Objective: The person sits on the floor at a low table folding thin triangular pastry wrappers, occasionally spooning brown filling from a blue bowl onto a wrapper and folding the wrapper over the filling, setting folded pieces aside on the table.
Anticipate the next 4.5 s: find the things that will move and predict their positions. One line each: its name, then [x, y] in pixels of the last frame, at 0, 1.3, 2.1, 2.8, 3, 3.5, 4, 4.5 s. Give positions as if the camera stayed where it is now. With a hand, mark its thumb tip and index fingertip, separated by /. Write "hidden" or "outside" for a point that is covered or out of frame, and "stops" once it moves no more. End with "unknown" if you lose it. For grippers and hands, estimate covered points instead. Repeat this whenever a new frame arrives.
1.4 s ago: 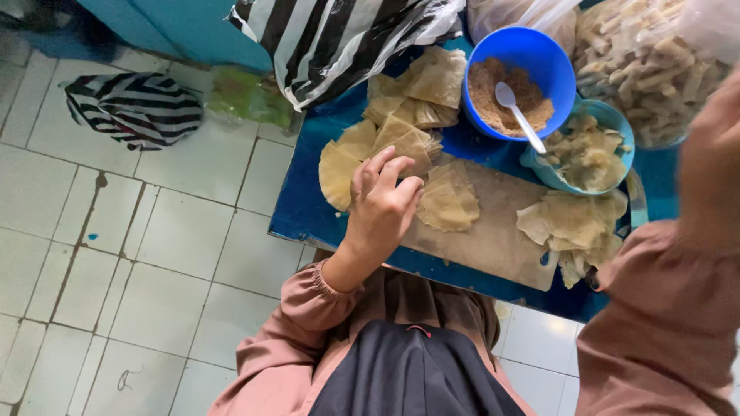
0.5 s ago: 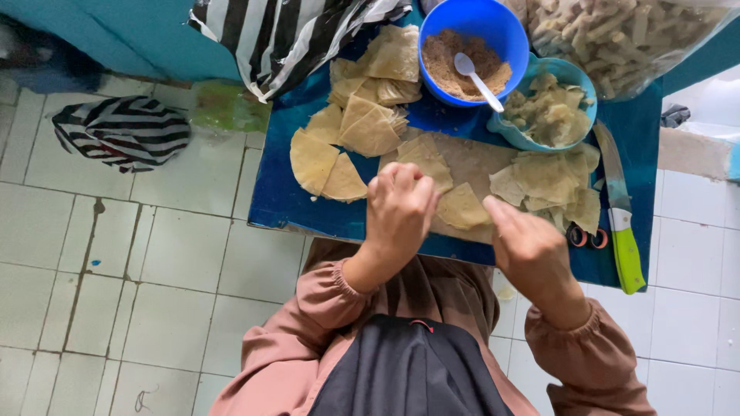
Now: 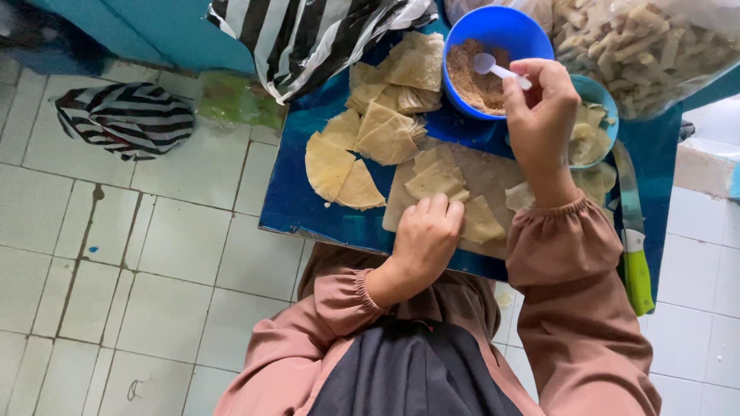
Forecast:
white plastic spoon: [501, 72] [492, 236] [524, 43] [496, 87] stops
left hand: [454, 219]/[453, 215] [453, 220]/[458, 196] [463, 223]/[466, 213] [472, 232]/[467, 224] [469, 233]/[464, 224] [457, 228]/[463, 214] [452, 236]/[459, 224] [452, 230]/[459, 221]
right hand: [509, 77]/[514, 72] [525, 269]/[521, 255] [548, 62]/[544, 45] [493, 232]/[506, 229] [493, 233]/[499, 230] [479, 235]/[480, 223] [476, 228]/[481, 225] [478, 228]/[480, 222]

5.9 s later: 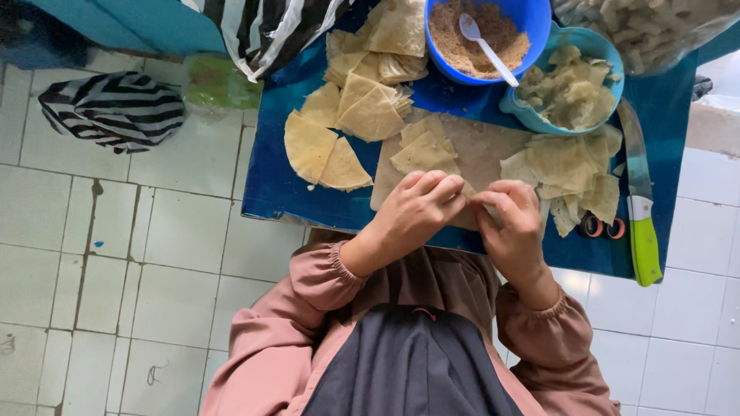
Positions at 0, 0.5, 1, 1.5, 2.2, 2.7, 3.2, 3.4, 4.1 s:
white plastic spoon: [487, 49] [487, 49] [487, 49] [487, 49] [487, 49] [487, 49] [487, 49] [485, 46] [509, 22]
thin triangular pastry wrapper: [423, 154] [423, 154] [423, 154] [423, 154] [423, 154] [435, 164] [462, 179] stops
left hand: [446, 211]/[460, 195] [450, 203]/[471, 179] [451, 218]/[468, 186] [432, 180]/[433, 145] [412, 165]/[413, 139] [424, 161]/[414, 138] [445, 185]/[433, 178] [444, 183]/[444, 177] [455, 190]/[454, 169]
right hand: [474, 208]/[477, 197] [472, 203]/[472, 190] [475, 208]/[480, 198] [468, 199]/[475, 187] [658, 7]/[660, 2] [472, 202]/[459, 184] [523, 96]/[540, 77] [500, 68]/[517, 51] [554, 29]/[544, 21]

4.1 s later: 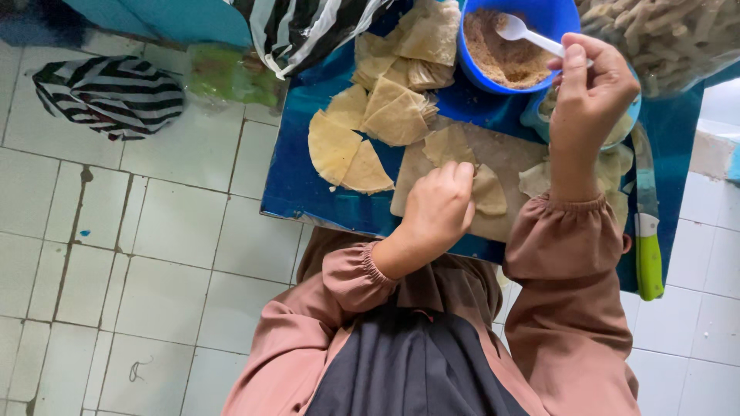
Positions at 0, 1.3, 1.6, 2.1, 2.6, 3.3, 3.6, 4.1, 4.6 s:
white plastic spoon: [534, 38] [490, 216] [535, 147] [524, 65] stops
thin triangular pastry wrapper: [486, 191] [483, 192] [488, 193] [485, 191] [499, 195] stops
left hand: [468, 198]/[468, 177] [455, 192]/[457, 153] [467, 196]/[472, 154] [458, 199]/[466, 185] [463, 212]/[474, 202] [485, 200]/[492, 183] [478, 219]/[483, 205] [479, 206]/[478, 201] [470, 209]/[474, 203]
right hand: [576, 48]/[566, 39] [518, 255]/[514, 249] [551, 203]/[554, 193] [515, 164]/[525, 152] [508, 207]/[517, 207] [495, 213]/[510, 197] [500, 223]/[507, 210] [496, 210]/[505, 207] [490, 212]/[495, 208]

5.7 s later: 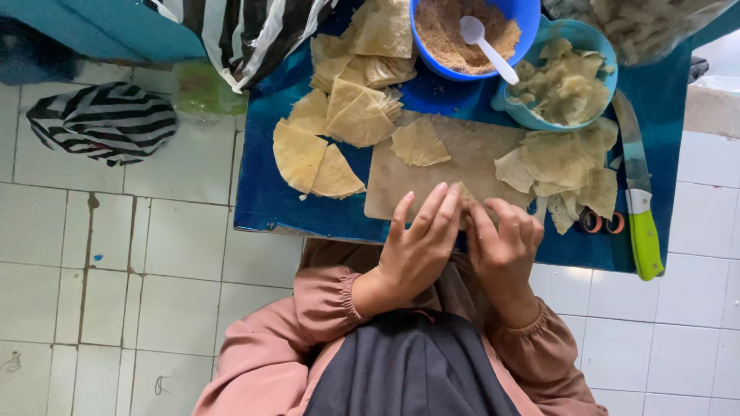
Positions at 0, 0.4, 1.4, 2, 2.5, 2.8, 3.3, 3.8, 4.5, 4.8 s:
white plastic spoon: [487, 49] [487, 49] [487, 49] [487, 49] [486, 34] [507, 40] [513, 44] [483, 180] [462, 194] [498, 56]
thin triangular pastry wrapper: [419, 143] [419, 143] [419, 143] [431, 162] [440, 177] [431, 182] stops
left hand: [450, 227]/[458, 196] [441, 194]/[440, 146] [402, 132]/[408, 113] [438, 139]/[445, 128] [431, 160]/[433, 143] [423, 171]/[427, 149] [422, 173]/[421, 148] [420, 175]/[419, 149] [423, 177]/[421, 145] [430, 173]/[432, 145]
right hand: [470, 218]/[475, 204] [466, 207]/[469, 179] [459, 169]/[452, 154] [509, 96]/[532, 71] [532, 35]/[526, 39] [562, 48]/[557, 49] [568, 51]/[564, 52] [532, 199]/[528, 192] [492, 238]/[489, 232] [516, 117]/[519, 108]

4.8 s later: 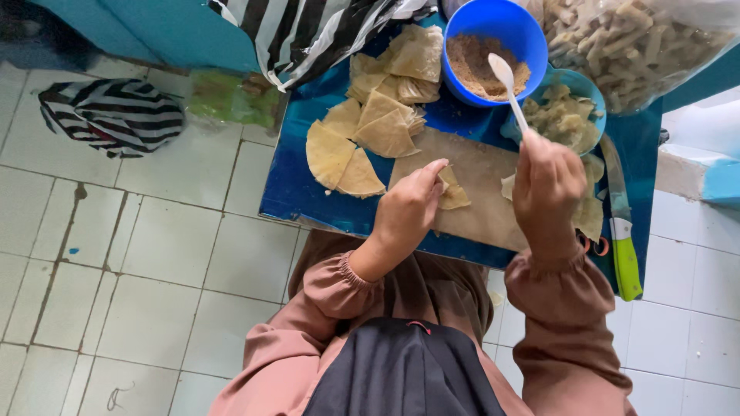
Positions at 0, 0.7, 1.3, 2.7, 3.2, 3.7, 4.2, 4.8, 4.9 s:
white plastic spoon: [510, 90] [507, 68] stops
left hand: [440, 186]/[445, 161] [441, 194]/[434, 188] [437, 202]/[449, 187] [429, 206]/[435, 198] [435, 199]/[434, 193] [435, 194]/[431, 187] [435, 183]/[443, 175] [435, 181]/[432, 178] [439, 182]/[432, 176]
right hand: [522, 143]/[527, 134] [467, 201]/[472, 198] [457, 203]/[459, 196] [452, 213]/[454, 201] [452, 199]/[458, 197] [453, 197]/[458, 193] [447, 198]/[452, 187] [449, 193]/[453, 181] [448, 190]/[450, 179]

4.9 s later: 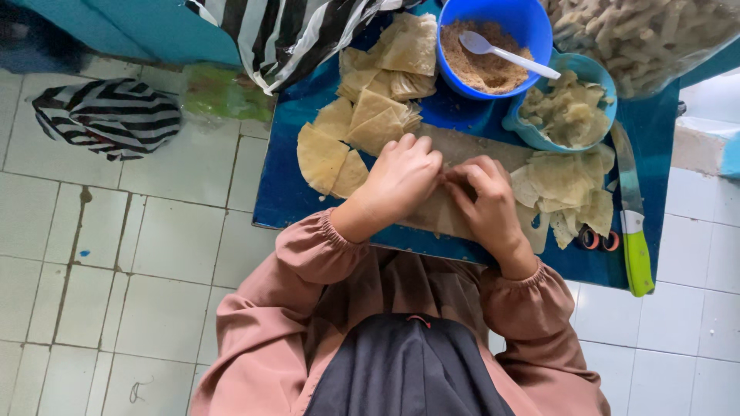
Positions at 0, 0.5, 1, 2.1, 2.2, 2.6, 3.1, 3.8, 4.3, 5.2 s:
thin triangular pastry wrapper: [443, 174] [449, 174] hidden [441, 166] [475, 132] hidden hidden hidden hidden hidden
stack of wedge-shaped pastry wrappers: [319, 159] [319, 159] [319, 159] [319, 159] [319, 159] [319, 159] [329, 145] [419, 172] [426, 174] [410, 174]
left hand: [440, 178]/[432, 172] [439, 182]/[452, 157] [437, 188]/[463, 147] [390, 182]/[359, 141] [390, 183]/[360, 141] [358, 185]/[353, 166] [329, 139]/[312, 126] [398, 166]/[409, 137] [409, 170]/[422, 158] [416, 189]/[409, 152]
right hand: [449, 186]/[451, 175] [451, 182]/[454, 172] [457, 179]/[460, 166] [456, 164]/[456, 159] [493, 140]/[493, 134] outside [523, 175]/[522, 163] [431, 200]/[435, 186] [455, 170]/[451, 170] [457, 182]/[451, 167]

